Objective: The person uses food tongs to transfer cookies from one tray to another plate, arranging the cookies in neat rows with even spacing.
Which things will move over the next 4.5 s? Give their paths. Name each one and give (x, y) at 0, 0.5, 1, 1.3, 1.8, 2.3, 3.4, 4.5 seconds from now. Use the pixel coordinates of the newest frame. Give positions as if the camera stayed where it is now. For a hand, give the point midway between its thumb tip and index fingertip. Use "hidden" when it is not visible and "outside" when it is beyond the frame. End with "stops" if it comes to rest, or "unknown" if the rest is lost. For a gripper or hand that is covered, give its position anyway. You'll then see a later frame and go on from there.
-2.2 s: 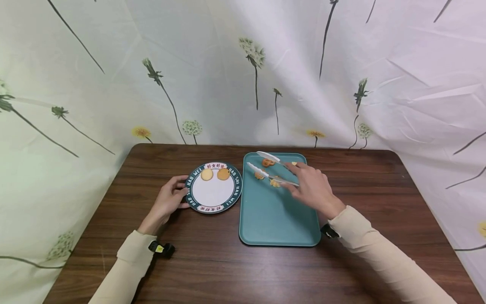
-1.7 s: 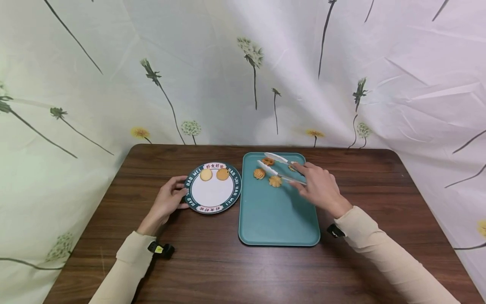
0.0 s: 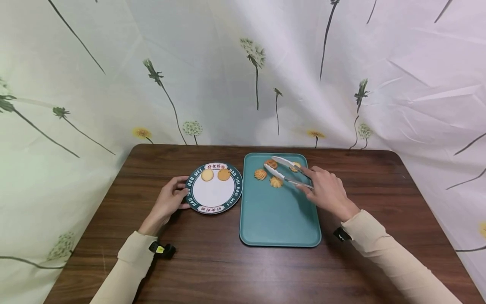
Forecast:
white-tipped food tongs: (290, 173) (290, 173) (290, 174) (292, 174) (292, 176) (292, 175) (270, 179) (243, 190)
brown pretzel-shaped cookie: (271, 164) (271, 163) (271, 163) (273, 165) (272, 166) (272, 165) (246, 168) (217, 181)
right hand: (288, 177) (287, 176) (287, 177) (290, 178) (291, 180) (290, 179) (267, 183) (239, 193)

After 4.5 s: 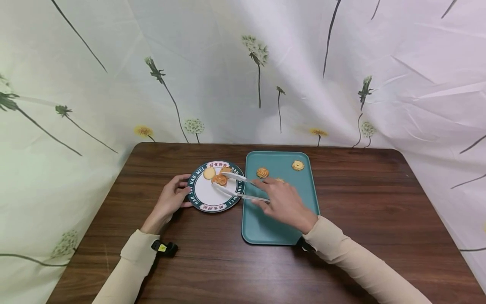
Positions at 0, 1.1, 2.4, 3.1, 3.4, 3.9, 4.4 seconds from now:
white-tipped food tongs: (245, 188) (236, 193) (233, 191) (233, 191) (233, 191) (239, 186) (254, 178)
brown pretzel-shaped cookie: (219, 180) (211, 186) stops
right hand: (241, 191) (232, 195) (229, 194) (229, 193) (229, 193) (236, 188) (252, 182)

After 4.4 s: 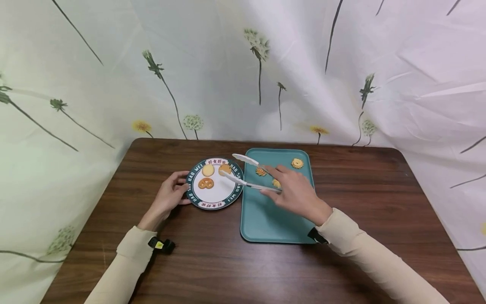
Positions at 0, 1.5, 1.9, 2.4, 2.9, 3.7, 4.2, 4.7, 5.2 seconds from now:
white-tipped food tongs: (253, 176) (304, 172) (309, 173) (313, 174) stops
right hand: (252, 179) (301, 175) (308, 175) (312, 176) stops

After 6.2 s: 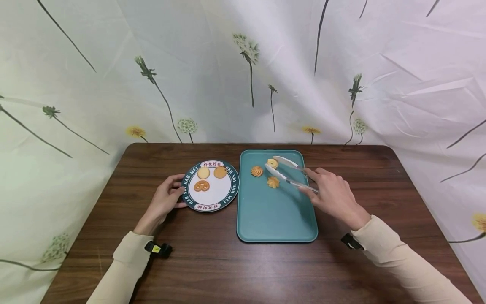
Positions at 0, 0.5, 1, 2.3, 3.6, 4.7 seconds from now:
white-tipped food tongs: (293, 175) (281, 175) (267, 177) (246, 187) (242, 190) (243, 190)
pale yellow ring cookie: (272, 164) (257, 164) (242, 167) (222, 180) (219, 184) (219, 185)
right hand: (291, 179) (277, 180) (264, 181) (242, 191) stops

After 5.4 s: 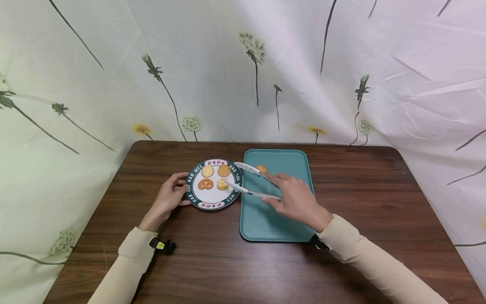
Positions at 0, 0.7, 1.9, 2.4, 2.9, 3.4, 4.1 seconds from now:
white-tipped food tongs: (255, 183) (268, 180) (279, 180) stops
right hand: (253, 187) (265, 183) (276, 184) stops

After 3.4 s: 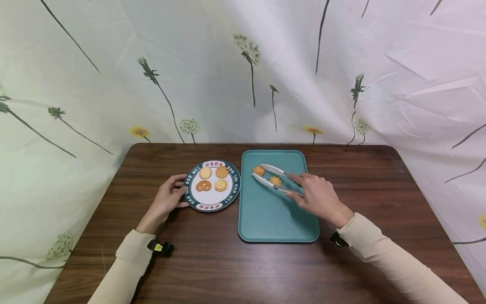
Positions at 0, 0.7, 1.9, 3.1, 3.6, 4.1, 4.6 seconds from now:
white-tipped food tongs: (279, 181) (279, 181) (279, 180) (259, 183) (249, 187) (242, 193) (236, 198)
golden-brown swirl cookie: (259, 171) (258, 171) (258, 170) (235, 173) (226, 178) (219, 186) (212, 190)
right hand: (277, 184) (277, 184) (276, 183) (258, 187) (248, 192) (239, 197) (235, 201)

